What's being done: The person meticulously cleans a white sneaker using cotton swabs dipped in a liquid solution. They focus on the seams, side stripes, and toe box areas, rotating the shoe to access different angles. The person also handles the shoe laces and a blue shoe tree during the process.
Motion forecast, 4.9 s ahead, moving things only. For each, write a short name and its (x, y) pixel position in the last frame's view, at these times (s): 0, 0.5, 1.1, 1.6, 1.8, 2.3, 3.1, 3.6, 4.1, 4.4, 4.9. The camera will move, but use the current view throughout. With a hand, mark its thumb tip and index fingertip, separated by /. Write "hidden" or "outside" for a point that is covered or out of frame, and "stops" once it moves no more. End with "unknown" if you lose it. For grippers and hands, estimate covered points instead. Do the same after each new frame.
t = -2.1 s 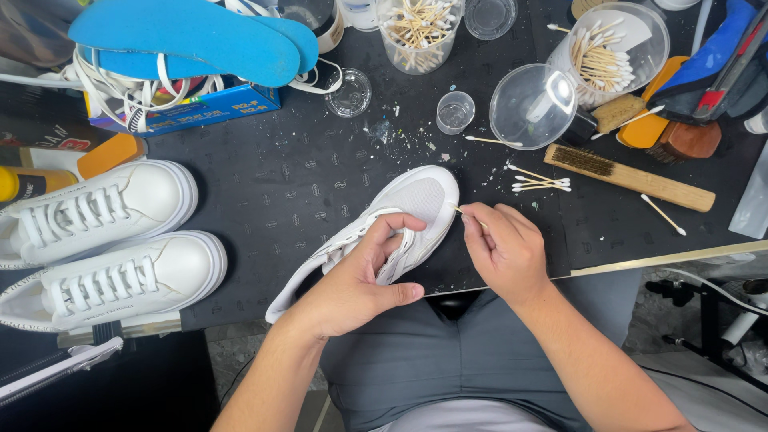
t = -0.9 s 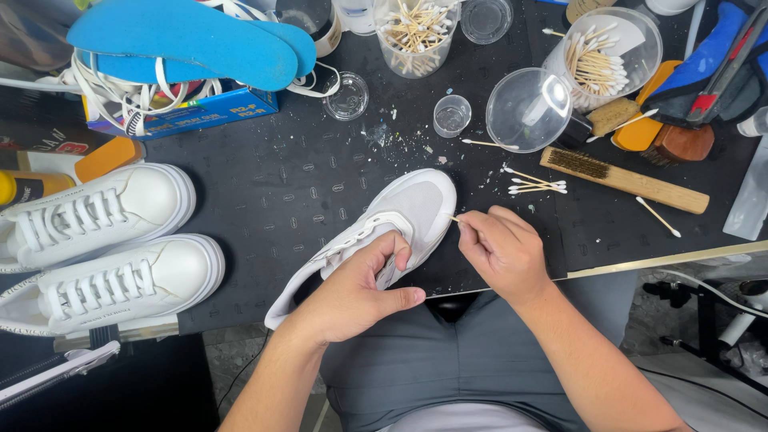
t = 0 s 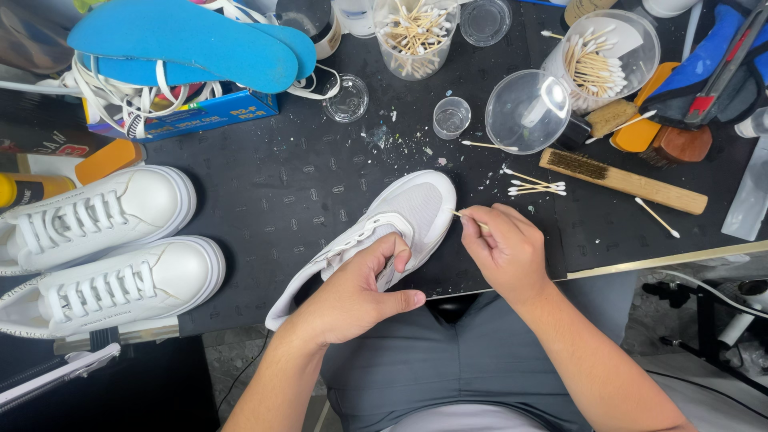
white mesh sneaker with side stripes: (370, 244) (368, 244) (350, 254) (352, 256) (354, 257) (346, 259) (348, 237) (353, 236) (354, 233) (354, 232) (355, 223)
wooden cotton swab: (466, 217) (455, 240) (512, 205) (509, 207) (506, 207) (505, 205) (495, 217) (487, 236) (487, 232) (482, 240) (504, 221)
left hand: (423, 302)/(394, 272) (423, 302)/(394, 270) (363, 346)/(338, 299) (370, 373)/(344, 319) (383, 367)/(357, 322) (417, 325)/(395, 306) (386, 295)/(364, 254) (384, 290)/(364, 251) (384, 289)/(367, 253) (385, 289)/(369, 253) (361, 265)/(345, 244)
right hand: (465, 216)/(465, 211) (449, 240)/(448, 233) (517, 206)/(509, 207) (516, 206)/(506, 210) (513, 208)/(505, 208) (506, 209)/(507, 202) (494, 221)/(494, 212) (480, 238)/(480, 235) (479, 237)/(480, 234) (476, 244)/(477, 239) (504, 221)/(504, 216)

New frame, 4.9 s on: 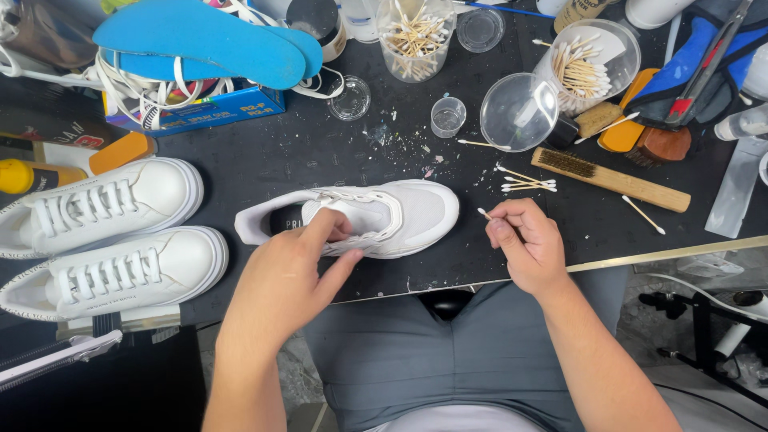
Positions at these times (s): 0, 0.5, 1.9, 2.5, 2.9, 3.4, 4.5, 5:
white mesh sneaker with side stripes: (350, 220) (341, 236) (344, 247) (337, 243) (343, 240) stops
wooden cotton swab: (494, 221) (503, 216) (476, 227) (490, 134) (450, 115) (453, 119) (434, 230) (429, 231)
left hand: (356, 260)/(341, 239) (304, 217)/(303, 227) (320, 216)/(322, 229) (316, 224)/(316, 236) (331, 230)/(331, 243) (332, 229)/(334, 242) (330, 224)/(334, 237) (331, 223)/(334, 238)
right hand: (494, 221)/(494, 217) (508, 217)/(504, 216) (479, 233)/(483, 226) (482, 139)/(489, 138) (443, 120)/(453, 115) (446, 123)/(455, 118) (432, 229)/(430, 219) (431, 232)/(428, 222)

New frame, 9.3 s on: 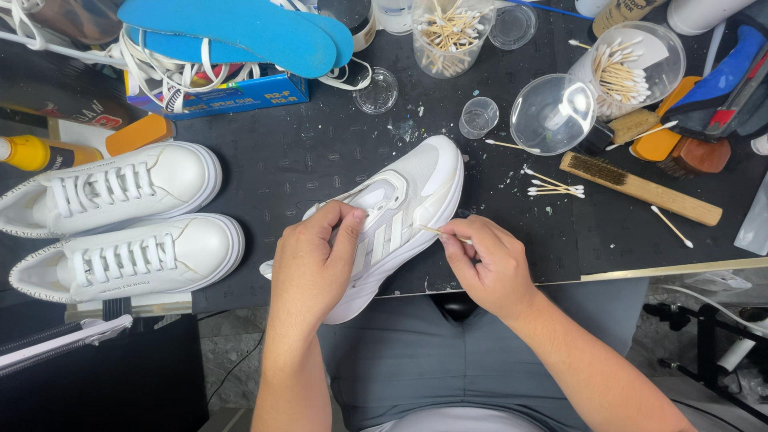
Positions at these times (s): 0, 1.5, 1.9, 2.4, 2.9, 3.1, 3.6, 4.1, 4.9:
wooden cotton swab: (446, 235) (458, 221) (446, 237) (451, 232) (452, 223) (467, 207) (466, 208) (463, 212) (464, 215)
right hand: (446, 234)/(446, 227) (453, 228)/(454, 223) (447, 237)/(446, 231) (452, 230)/(452, 224) (456, 220)/(456, 215) (461, 211)/(463, 206) (461, 214)/(461, 211) stops

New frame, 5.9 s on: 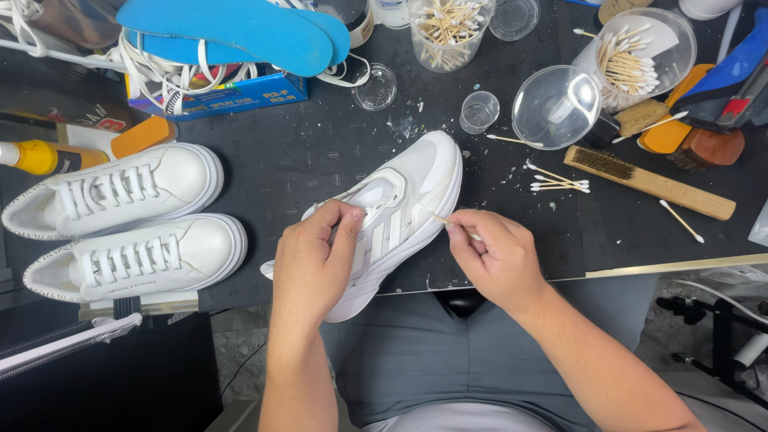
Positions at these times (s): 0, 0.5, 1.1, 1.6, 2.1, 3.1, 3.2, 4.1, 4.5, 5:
wooden cotton swab: (451, 223) (450, 232) (449, 234) (497, 122) (496, 39) (549, 22) stops
wooden cotton swab: (553, 175) (553, 175) (553, 175) (553, 175) (553, 175) (504, 108) (502, 106) (499, 118) (477, 200) (454, 215)
right hand: (454, 222)/(455, 216) (449, 231)/(453, 229) (447, 236)/(449, 233) (507, 129)/(507, 125) (568, 154)/(569, 141) (525, 121)/(529, 114) (518, 118)/(524, 111) (501, 124)/(503, 115) (487, 209)/(495, 198) (456, 218)/(453, 210)

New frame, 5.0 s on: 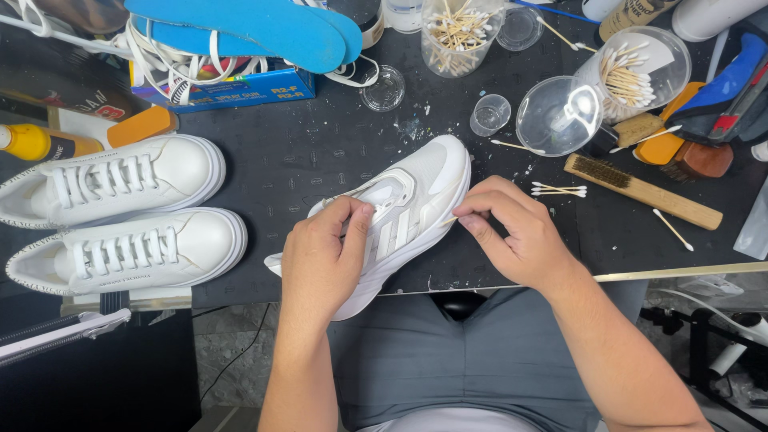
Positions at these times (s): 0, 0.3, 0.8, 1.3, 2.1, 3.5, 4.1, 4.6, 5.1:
wooden cotton swab: (462, 215) (459, 208) (458, 210) (457, 212) (449, 218) (449, 221) (451, 218) (448, 226) (449, 227)
right hand: (464, 218)/(461, 210) (463, 212)/(459, 204) (460, 211)/(458, 204) (458, 214)/(456, 207) (455, 219)/(451, 213) (450, 219)/(447, 215) (453, 217)/(453, 212) (452, 225)/(450, 219) (451, 231)/(450, 224)

